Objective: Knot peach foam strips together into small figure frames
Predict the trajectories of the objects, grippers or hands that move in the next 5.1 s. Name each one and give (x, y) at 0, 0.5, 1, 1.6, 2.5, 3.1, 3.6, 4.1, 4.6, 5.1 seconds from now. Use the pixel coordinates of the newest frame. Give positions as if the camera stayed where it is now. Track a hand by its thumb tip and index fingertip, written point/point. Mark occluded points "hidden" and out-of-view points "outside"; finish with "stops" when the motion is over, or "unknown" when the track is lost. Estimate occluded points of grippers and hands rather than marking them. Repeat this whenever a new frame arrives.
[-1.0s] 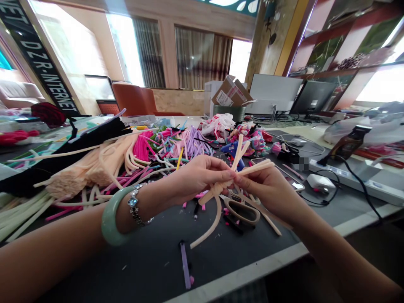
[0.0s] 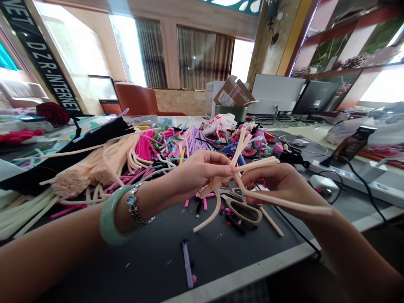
peach strip figure frame: (234, 171) (241, 176) (248, 188) (251, 193) (243, 167) (238, 170) (246, 186) (240, 170) (232, 166) (241, 183)
left hand: (240, 172)/(237, 173) (249, 180)/(237, 182) (256, 200)/(246, 198) (254, 206)/(248, 204) (248, 172)/(239, 173) (232, 174)/(232, 177) (244, 194)/(243, 193) (246, 178)/(238, 179) (226, 168)/(226, 171) (237, 190)/(239, 192)
right hand: (244, 194)/(238, 190) (253, 191)/(249, 181) (260, 190)/(254, 180) (276, 203)/(280, 201) (242, 178)/(245, 180) (251, 190)/(249, 192) (263, 185)/(264, 186) (240, 179)/(237, 180) (239, 190)/(235, 196) (256, 183)/(248, 182)

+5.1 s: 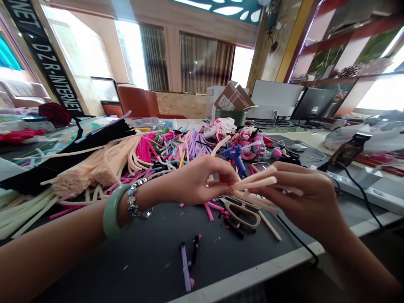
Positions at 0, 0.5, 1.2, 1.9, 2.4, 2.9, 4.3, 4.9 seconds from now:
peach strip figure frame: (239, 187) (234, 173) (230, 174) (231, 171) (237, 184) (238, 185) (236, 185) (231, 171)
left hand: (236, 193)/(238, 195) (239, 180)/(233, 180) (237, 184)/(226, 188) (226, 174)/(223, 178) (227, 187)/(229, 191) (240, 195)/(238, 196) (225, 188)/(226, 194) (237, 180)/(233, 179)
right hand: (254, 187)/(246, 185) (237, 181)/(235, 186) (236, 181)/(232, 185) (236, 192)/(237, 205) (246, 201)/(240, 196) (248, 181)/(243, 184) (249, 194)/(239, 191) (242, 176)/(243, 192)

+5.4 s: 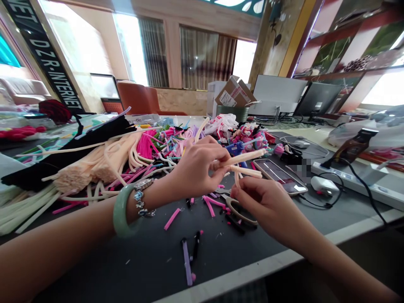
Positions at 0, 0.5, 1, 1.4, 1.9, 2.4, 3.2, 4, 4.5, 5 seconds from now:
peach strip figure frame: (230, 165) (236, 177) (234, 170) (231, 168) (230, 166) (236, 167) (248, 189) (235, 167) (234, 163) (234, 163)
left hand: (227, 166)/(225, 168) (228, 177)/(226, 182) (241, 179)/(229, 182) (233, 174)/(228, 180) (240, 175)/(237, 183) (243, 176)/(235, 180) (230, 189)/(235, 199) (244, 178)/(241, 178) (242, 172)/(239, 173) (232, 166)/(224, 174)
right hand: (232, 188)/(243, 206) (251, 189)/(252, 195) (263, 180)/(253, 176) (255, 185)/(243, 176) (249, 184)/(248, 180) (247, 178)/(250, 179) (247, 177)/(250, 180) (244, 181)/(245, 167) (246, 177)/(241, 176) (244, 185)/(240, 182)

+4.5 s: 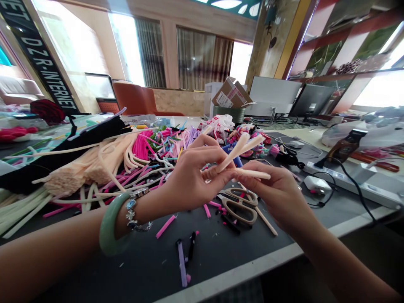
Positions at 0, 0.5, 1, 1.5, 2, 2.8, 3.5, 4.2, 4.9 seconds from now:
peach strip figure frame: (227, 163) (227, 164) (231, 166) (238, 178) (238, 180) (235, 177) (234, 172) (231, 168) (236, 179)
left hand: (235, 172)/(233, 174) (225, 167)/(217, 174) (227, 169)/(221, 176) (229, 177)/(228, 182) (229, 179)/(228, 183) (229, 178)/(229, 182) (237, 178)/(229, 183) (237, 175)/(221, 182) (226, 177)/(231, 179)
right hand: (239, 177)/(235, 176) (237, 186)/(233, 182) (240, 181)/(243, 182) (241, 177)/(244, 175) (241, 176)/(246, 173) (244, 180)/(238, 169) (235, 186)/(235, 177) (238, 181)/(243, 176) (239, 181)/(241, 176)

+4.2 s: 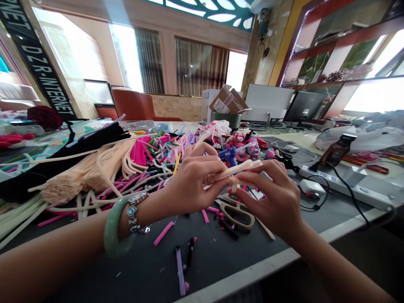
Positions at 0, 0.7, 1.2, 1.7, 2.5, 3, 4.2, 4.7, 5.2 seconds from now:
peach strip figure frame: (227, 173) (232, 184) (225, 189) (226, 193) (222, 189) (221, 192) (229, 186) (228, 182) (220, 167)
left hand: (233, 181)/(218, 187) (222, 182)/(227, 185) unknown
right hand: (234, 186)/(239, 181) (235, 186)/(237, 181) (232, 196)/(239, 192) (233, 197)/(235, 189) (237, 190)/(236, 188) (233, 191)/(239, 196) (242, 188)/(243, 188) (243, 186)/(244, 171) unknown

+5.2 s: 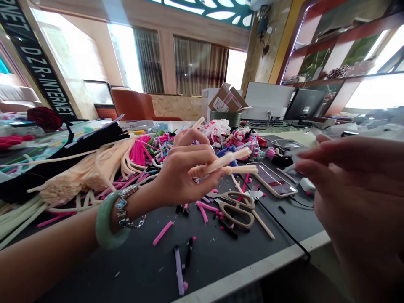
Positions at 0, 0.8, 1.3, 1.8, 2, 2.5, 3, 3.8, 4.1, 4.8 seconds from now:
peach strip figure frame: (218, 166) (152, 101) (148, 104) (167, 115) (175, 120) (207, 144) (207, 148) (193, 141) (190, 141) (221, 168)
single peach strip: hidden (211, 183) (207, 176) (218, 163) (219, 164) (226, 174) (227, 173) (238, 163) (244, 159) (249, 176)
left hand: (221, 173)/(213, 177) (170, 102)/(166, 107) (162, 103)/(161, 108) unknown

